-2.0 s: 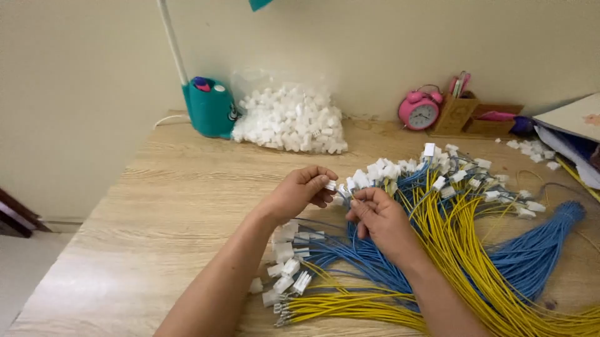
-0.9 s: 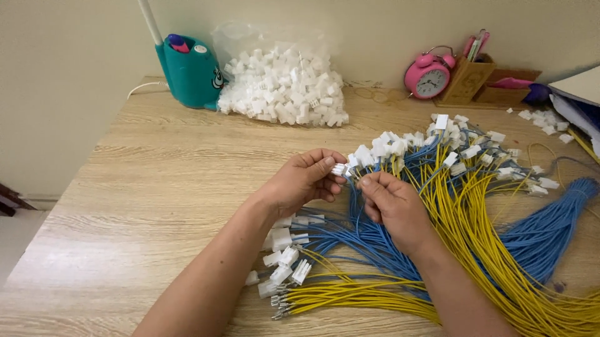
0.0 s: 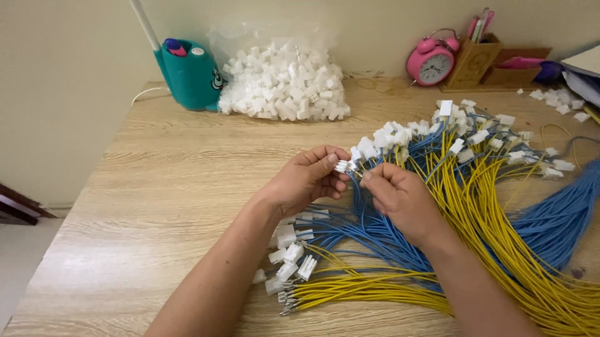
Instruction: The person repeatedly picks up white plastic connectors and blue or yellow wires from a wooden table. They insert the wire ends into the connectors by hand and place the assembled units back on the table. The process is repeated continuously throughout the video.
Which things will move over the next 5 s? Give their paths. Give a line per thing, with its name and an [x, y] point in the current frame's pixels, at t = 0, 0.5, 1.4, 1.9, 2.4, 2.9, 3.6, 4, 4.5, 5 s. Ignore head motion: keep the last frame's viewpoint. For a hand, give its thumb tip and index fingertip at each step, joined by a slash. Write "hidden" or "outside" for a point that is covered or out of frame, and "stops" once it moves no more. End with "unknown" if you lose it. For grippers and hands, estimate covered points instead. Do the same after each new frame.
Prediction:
white connector on blue wire: [341, 167] [343, 168] [351, 167] [354, 163] [347, 176] [341, 180] stops
bunch of yellow wires: [354, 290] [354, 290] [354, 290] [354, 290] [354, 290] [354, 290] [343, 293] [344, 298] [352, 290] [359, 244]
left hand: [334, 157]/[346, 158] [338, 158]/[349, 161] [348, 155]/[358, 158] [348, 153]/[358, 152] [339, 187]/[343, 181] [334, 204]/[340, 202] [336, 202]/[339, 200] [337, 202]/[339, 199] [337, 203]/[339, 200] [315, 186]/[317, 193]
right hand: [365, 173]/[367, 193] [366, 175]/[368, 193] [373, 174]/[369, 182] [369, 171]/[367, 163] [368, 183]/[362, 171] [326, 317]/[325, 268] [322, 325]/[327, 261] [325, 322]/[334, 280] [339, 310]/[351, 299] [355, 271]/[348, 262]

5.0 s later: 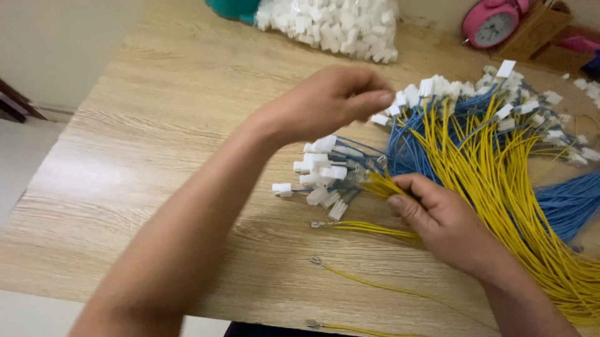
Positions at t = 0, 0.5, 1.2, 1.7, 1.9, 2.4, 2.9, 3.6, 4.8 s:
bunch of yellow wires: [384, 186] [395, 180] [452, 161] [427, 188] [349, 214] [352, 224] [376, 203] [384, 217] [419, 120]
white connector on blue wire: hidden hidden [312, 131] [312, 131] [312, 131] [312, 131] [312, 131] [312, 131] [323, 109]
single yellow wire: [389, 288] [389, 288] [389, 288] [389, 288] [389, 288] [389, 288] [405, 292] hidden hidden
left hand: [392, 100]/[385, 112] [360, 170]/[366, 173] [371, 221]/[369, 193] [355, 212]/[350, 212] [344, 227]/[350, 205] [326, 251]/[322, 233] [325, 260]/[314, 258] [348, 229]/[352, 224] [318, 115]/[323, 107]
right hand: [394, 202]/[384, 195] [392, 203]/[385, 188] [445, 176]/[437, 168] [409, 213]/[417, 213] [374, 237]/[369, 227] [366, 245]/[371, 239] [369, 244]/[362, 232] [385, 245]/[383, 236] [414, 114]/[416, 120]

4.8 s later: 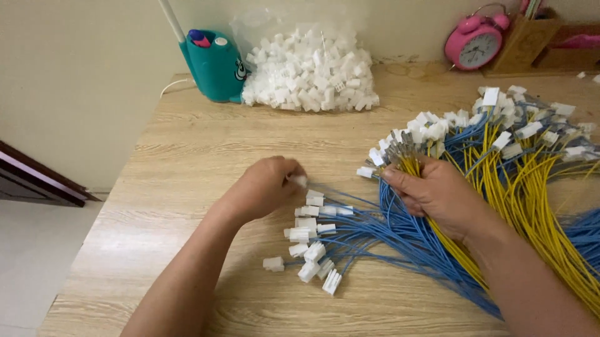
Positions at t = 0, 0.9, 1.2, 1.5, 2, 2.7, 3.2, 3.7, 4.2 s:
bunch of yellow wires: [409, 165] [436, 161] [436, 161] [431, 166] [429, 163] [429, 165] [426, 168] [425, 169] [433, 168]
white connector on blue wire: [299, 180] [359, 149] [364, 158] [369, 162] [374, 160] stops
left hand: [296, 185]/[303, 174] [354, 149]/[367, 141] [358, 159]/[372, 150] [361, 161]/[375, 155] [366, 152]/[379, 154] [365, 152]/[378, 152] [366, 156]/[376, 154] [369, 158]/[378, 157] [365, 156]/[376, 154]
right hand: [387, 172]/[392, 176] [405, 165]/[407, 168] [406, 164]/[408, 163] [399, 171]/[405, 168] [396, 164]/[399, 174] [396, 169]/[403, 184] [401, 177]/[409, 179] [403, 178]/[410, 182] [410, 180]/[417, 184]

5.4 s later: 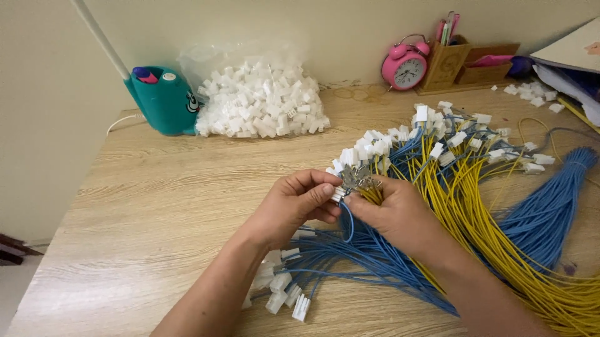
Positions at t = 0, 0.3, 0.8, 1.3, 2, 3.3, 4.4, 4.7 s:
bunch of yellow wires: [367, 189] [371, 181] [374, 180] [385, 172] [375, 181] [350, 194] [358, 194] [360, 194]
white connector on blue wire: [338, 194] [335, 189] [339, 186] [299, 172] [337, 189] hidden hidden hidden
white connector on blue wire: hidden hidden hidden hidden hidden [283, 212] [317, 191] [318, 191]
left hand: [331, 187]/[339, 183] [328, 184]/[334, 181] [330, 179]/[336, 174] [305, 163]/[306, 150] [335, 183]/[339, 181] [276, 212]/[288, 203] [311, 198]/[321, 181] [312, 198]/[320, 180]
right hand: [350, 199]/[350, 196] [349, 191]/[366, 218] [350, 187]/[373, 222] [365, 184]/[363, 189] [354, 188]/[367, 215] [335, 203]/[338, 208] [337, 198]/[345, 211] [340, 197]/[351, 205]

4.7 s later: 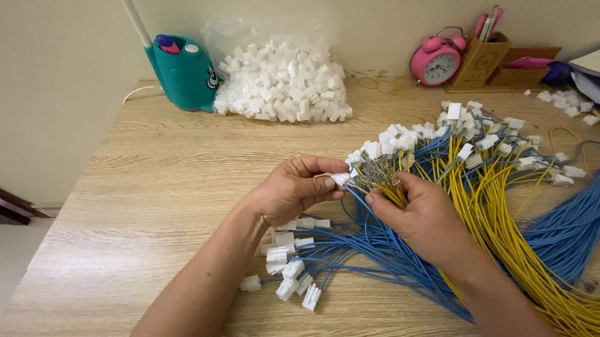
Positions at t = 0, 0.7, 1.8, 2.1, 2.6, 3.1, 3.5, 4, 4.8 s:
bunch of yellow wires: [388, 187] [388, 191] [407, 178] [404, 181] [394, 189] [393, 183] [395, 180] [413, 173] [399, 183]
white connector on blue wire: [341, 180] [344, 183] [349, 180] [349, 181] [355, 191] [356, 186] [361, 190] [356, 177] [360, 176]
left hand: [335, 186]/[345, 169] [339, 188]/[349, 173] [346, 186]/[354, 170] [346, 186]/[355, 171] [354, 196]/[361, 182] [351, 189]/[357, 177] [360, 194]/[365, 181] [345, 176]/[352, 162] [383, 185]/[376, 183]
right hand: [367, 188]/[377, 198] [373, 198]/[389, 213] [382, 187]/[385, 182] [379, 190]/[393, 185] [370, 195]/[391, 210] [370, 190]/[375, 196] [374, 189]/[375, 192] [384, 182]/[399, 214] [367, 198]/[382, 213]

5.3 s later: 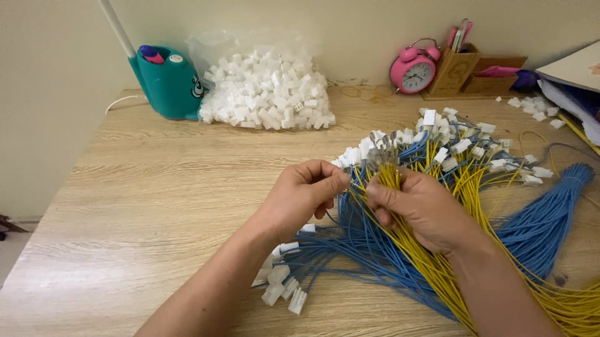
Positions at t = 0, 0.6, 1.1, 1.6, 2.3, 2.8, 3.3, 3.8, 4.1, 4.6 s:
bunch of yellow wires: [387, 174] [374, 186] [373, 184] [371, 183] [369, 184] [371, 183] [373, 185] [374, 183] [386, 168] [378, 175]
white connector on blue wire: hidden [273, 221] [281, 218] [306, 179] [332, 180] [334, 181] [349, 189] [350, 188] [337, 179] hidden
left hand: [346, 177]/[344, 184] [279, 215]/[274, 203] [274, 222]/[280, 218] [300, 171]/[312, 173] [326, 161]/[332, 181] [329, 162]/[335, 185] [346, 166]/[343, 189] [348, 168]/[346, 189] [332, 165]/[326, 181] [355, 175]/[361, 166]
right hand: [370, 182]/[374, 197] [358, 197]/[368, 211] [357, 196]/[379, 217] [356, 193]/[376, 218] [355, 195]/[369, 220] [356, 190]/[356, 195] [358, 190]/[363, 197] [349, 183]/[357, 201] [373, 173]/[377, 194] [359, 185]/[361, 202]

